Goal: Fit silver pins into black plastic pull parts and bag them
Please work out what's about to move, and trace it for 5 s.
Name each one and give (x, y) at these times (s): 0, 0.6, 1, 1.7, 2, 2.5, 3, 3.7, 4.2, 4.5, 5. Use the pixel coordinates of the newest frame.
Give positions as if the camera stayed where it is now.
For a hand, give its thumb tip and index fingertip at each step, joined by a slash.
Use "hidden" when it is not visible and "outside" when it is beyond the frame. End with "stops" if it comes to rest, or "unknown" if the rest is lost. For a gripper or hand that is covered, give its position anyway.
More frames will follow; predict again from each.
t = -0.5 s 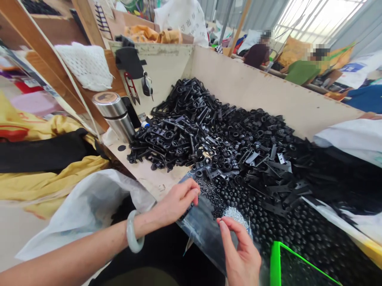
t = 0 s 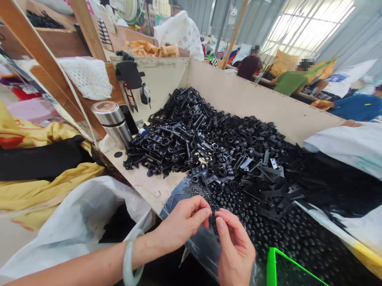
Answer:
black plastic pull part with ring end: (183, 211) (183, 211) (183, 211) (183, 211) (183, 211) (187, 206) (192, 216) (200, 233) (200, 236) (199, 235) (197, 238)
small dark pin: (215, 213) (211, 223) (212, 229) (212, 230) (211, 233) hidden hidden hidden hidden hidden hidden
left hand: (211, 208)/(209, 218) (214, 220)/(210, 228) (215, 224)/(210, 235) (213, 226)/(210, 237) (212, 230)/(209, 241) (184, 214)/(181, 208) (183, 197)/(181, 203) (200, 244)/(203, 235) (197, 252)/(204, 241) (197, 250)/(202, 241) (196, 254)/(199, 247)
right hand: (218, 224)/(218, 218) (214, 231)/(214, 226) (213, 238)/(213, 231) (216, 238)/(215, 232) (212, 240)/(212, 234) (212, 244)/(212, 242) (209, 250)/(210, 248) (206, 245)/(208, 240) (206, 247)/(207, 241) (205, 249)/(204, 242) (202, 254)/(202, 244)

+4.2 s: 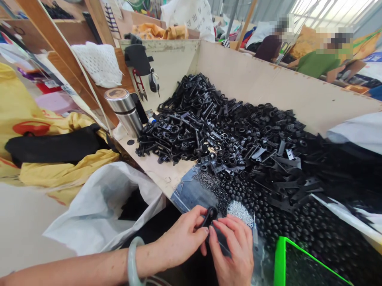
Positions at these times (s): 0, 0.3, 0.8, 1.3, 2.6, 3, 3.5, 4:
right hand: (214, 229)/(215, 224) (214, 231)/(212, 225) (210, 235)/(210, 226) (209, 234)/(209, 224) (214, 227)/(208, 229) (210, 234)/(205, 227) (213, 226)/(208, 230) (215, 229)/(209, 232)

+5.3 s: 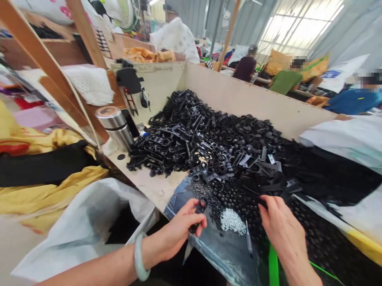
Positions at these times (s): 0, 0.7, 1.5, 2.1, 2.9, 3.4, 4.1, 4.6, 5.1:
black plastic pull part with ring end: (198, 214) (201, 214) (203, 213) (200, 217) (209, 233) (210, 234) (215, 231) stops
flat black plastic cover plate: (262, 203) (202, 218) (203, 216) hidden hidden hidden hidden hidden hidden
left hand: (204, 217)/(203, 210) (202, 215)/(203, 210) (208, 217)/(211, 220) (204, 218)/(206, 227) (202, 229)/(210, 226) (204, 229)/(213, 232) (210, 231)/(218, 234) (212, 234)/(217, 233) (212, 234)/(214, 233)
right hand: (264, 201)/(262, 197) (201, 229)/(201, 225) (201, 241)/(205, 229) (216, 234)/(220, 223) (224, 238)/(226, 227) (236, 236)/(234, 232) (252, 227)/(253, 224) (228, 242)/(228, 234) (217, 237)/(214, 236)

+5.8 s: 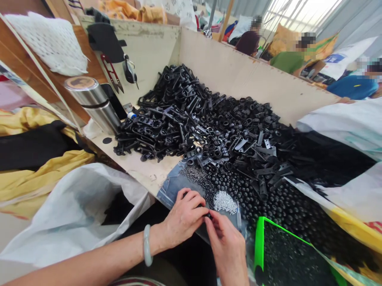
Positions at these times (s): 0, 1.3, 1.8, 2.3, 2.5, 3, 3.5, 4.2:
grey electric screwdriver: hidden hidden hidden (300, 267) (295, 246) (280, 246) (284, 237) (278, 231)
left hand: (202, 214)/(208, 215) (211, 219)/(212, 218) stops
right hand: (209, 220)/(207, 212) (217, 223)/(214, 222) unknown

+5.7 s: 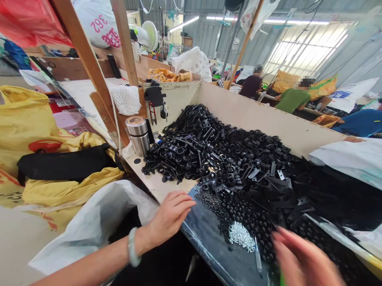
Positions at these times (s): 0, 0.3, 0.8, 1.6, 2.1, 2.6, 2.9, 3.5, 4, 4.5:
left hand: (187, 207)/(195, 205) (206, 200)/(209, 203) (190, 199)/(194, 200) (191, 214)/(198, 214) (181, 196)/(184, 197) (189, 205)/(195, 205) (209, 244)/(211, 252) (195, 225)/(200, 231) (203, 228)/(207, 230) (218, 243)/(215, 258)
right hand: (251, 226)/(250, 217) (221, 200)/(219, 203) (218, 175)/(215, 170) (205, 218)/(203, 215) (213, 210)/(211, 213) (210, 210)/(209, 214) (213, 251)/(209, 252) (225, 237)/(223, 236) (224, 235)/(221, 233) unknown

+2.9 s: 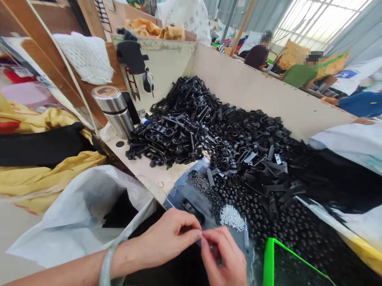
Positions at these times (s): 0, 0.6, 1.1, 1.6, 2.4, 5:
left hand: (199, 232)/(201, 239) (186, 211)/(191, 216) (193, 215)/(198, 216) (208, 234)/(205, 246) (205, 234)/(204, 240) unknown
right hand: (203, 238)/(199, 239) (216, 222)/(214, 220) (215, 220)/(213, 217) unknown

